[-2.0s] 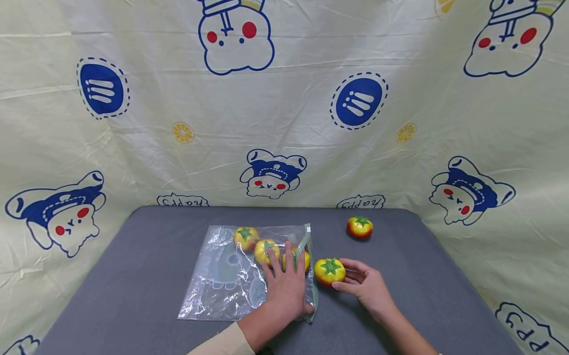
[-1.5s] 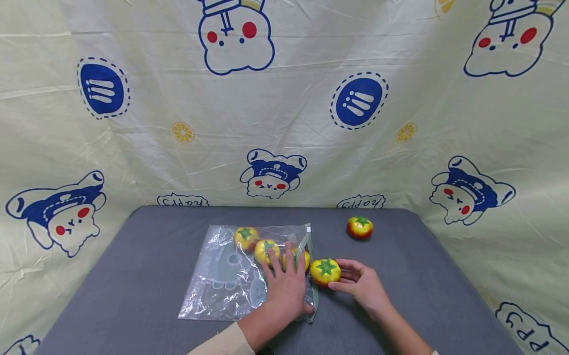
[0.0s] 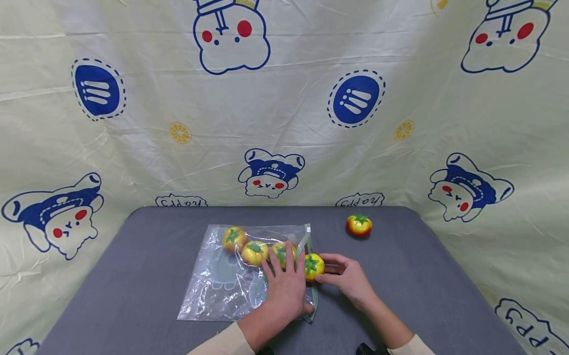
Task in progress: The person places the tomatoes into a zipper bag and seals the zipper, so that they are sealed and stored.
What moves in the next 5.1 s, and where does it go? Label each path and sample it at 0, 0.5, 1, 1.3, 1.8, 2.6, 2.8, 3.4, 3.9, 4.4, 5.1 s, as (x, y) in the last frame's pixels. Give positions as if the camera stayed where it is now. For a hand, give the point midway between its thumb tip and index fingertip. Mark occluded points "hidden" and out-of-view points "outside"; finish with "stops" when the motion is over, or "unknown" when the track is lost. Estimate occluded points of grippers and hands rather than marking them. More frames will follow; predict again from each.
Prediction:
yellow-red tomato: (311, 266) (307, 265) (303, 264) (299, 262) (295, 260) stops
right hand: (326, 264) (324, 262) (321, 261) (319, 260) (315, 260) (317, 260) (321, 259) (331, 254) (345, 243) (355, 232) (374, 217)

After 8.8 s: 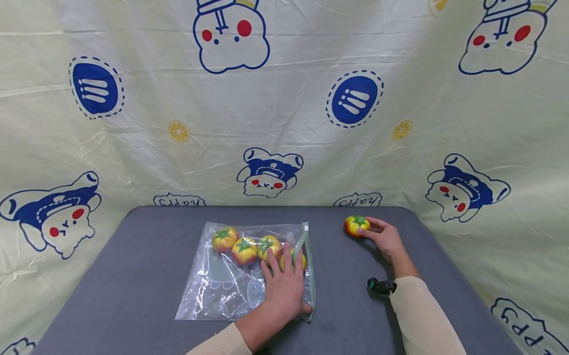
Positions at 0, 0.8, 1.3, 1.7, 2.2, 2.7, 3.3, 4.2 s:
yellow-red tomato: (357, 227) (357, 227) (356, 228) (353, 232) (352, 238) (349, 244) (346, 252) (337, 257)
right hand: (370, 222) (369, 223) (368, 225) (365, 228) (364, 234) (363, 239) (359, 247) (350, 252)

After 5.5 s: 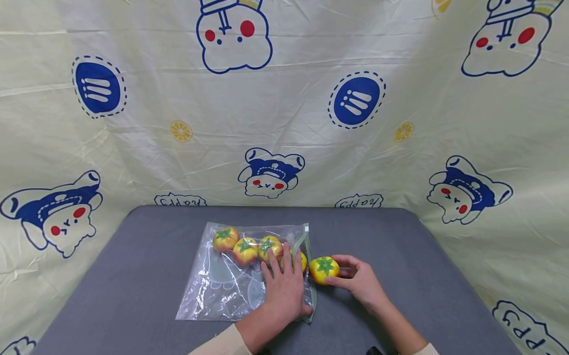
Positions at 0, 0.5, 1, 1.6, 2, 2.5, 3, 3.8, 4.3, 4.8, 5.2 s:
yellow-red tomato: (293, 261) (293, 261) (286, 259) (279, 260) (276, 259) (269, 261) stops
yellow-red tomato: (324, 270) (319, 271) (314, 269) (307, 270) (303, 269) (297, 270) (295, 270) hidden hidden hidden hidden
right hand: (337, 265) (333, 265) (328, 265) (322, 265) (320, 264) (316, 267) (314, 268) (317, 268) (320, 266) (329, 269) (333, 278)

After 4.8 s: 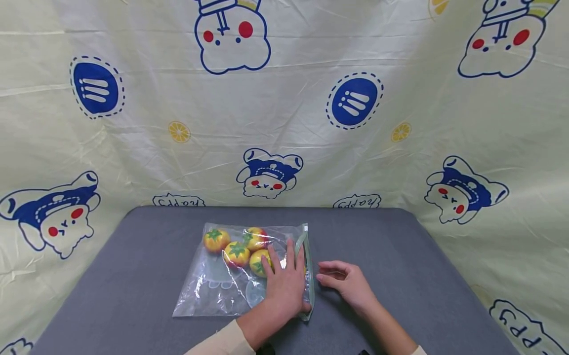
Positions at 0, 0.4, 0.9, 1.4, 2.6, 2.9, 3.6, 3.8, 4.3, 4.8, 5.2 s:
right hand: (327, 269) (331, 278) (331, 288) (322, 300) (319, 303) (319, 304) (321, 305) (322, 305) (321, 305) (324, 303) (332, 294)

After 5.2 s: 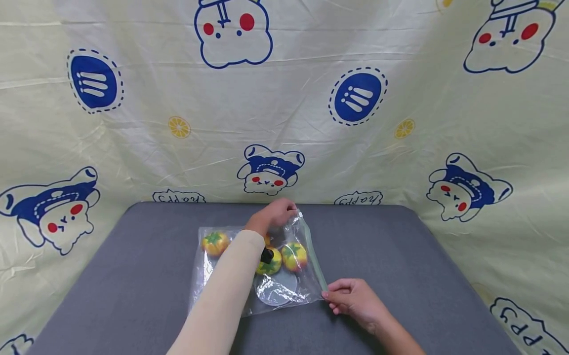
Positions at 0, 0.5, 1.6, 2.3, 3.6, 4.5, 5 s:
clear zipper bag: (253, 268) (258, 271) (277, 271) (293, 281) (288, 274) stops
yellow-red tomato: (269, 261) (272, 261) (287, 260) (303, 269) stops
yellow-red tomato: (294, 256) (296, 249) (296, 236) (300, 243) (292, 237) (288, 240) (288, 242)
yellow-red tomato: (215, 244) hidden (234, 280) (262, 311) (261, 307) stops
yellow-red tomato: (240, 258) (245, 264) (265, 277) (291, 294) stops
yellow-red tomato: hidden (259, 243) (265, 252) (276, 269) (270, 268) stops
left hand: (306, 214) (293, 207) (271, 213) (270, 227) (257, 211) (256, 209) (259, 207)
right hand: (333, 292) (342, 275) (350, 235) (344, 218) (342, 211) (341, 207) (328, 202)

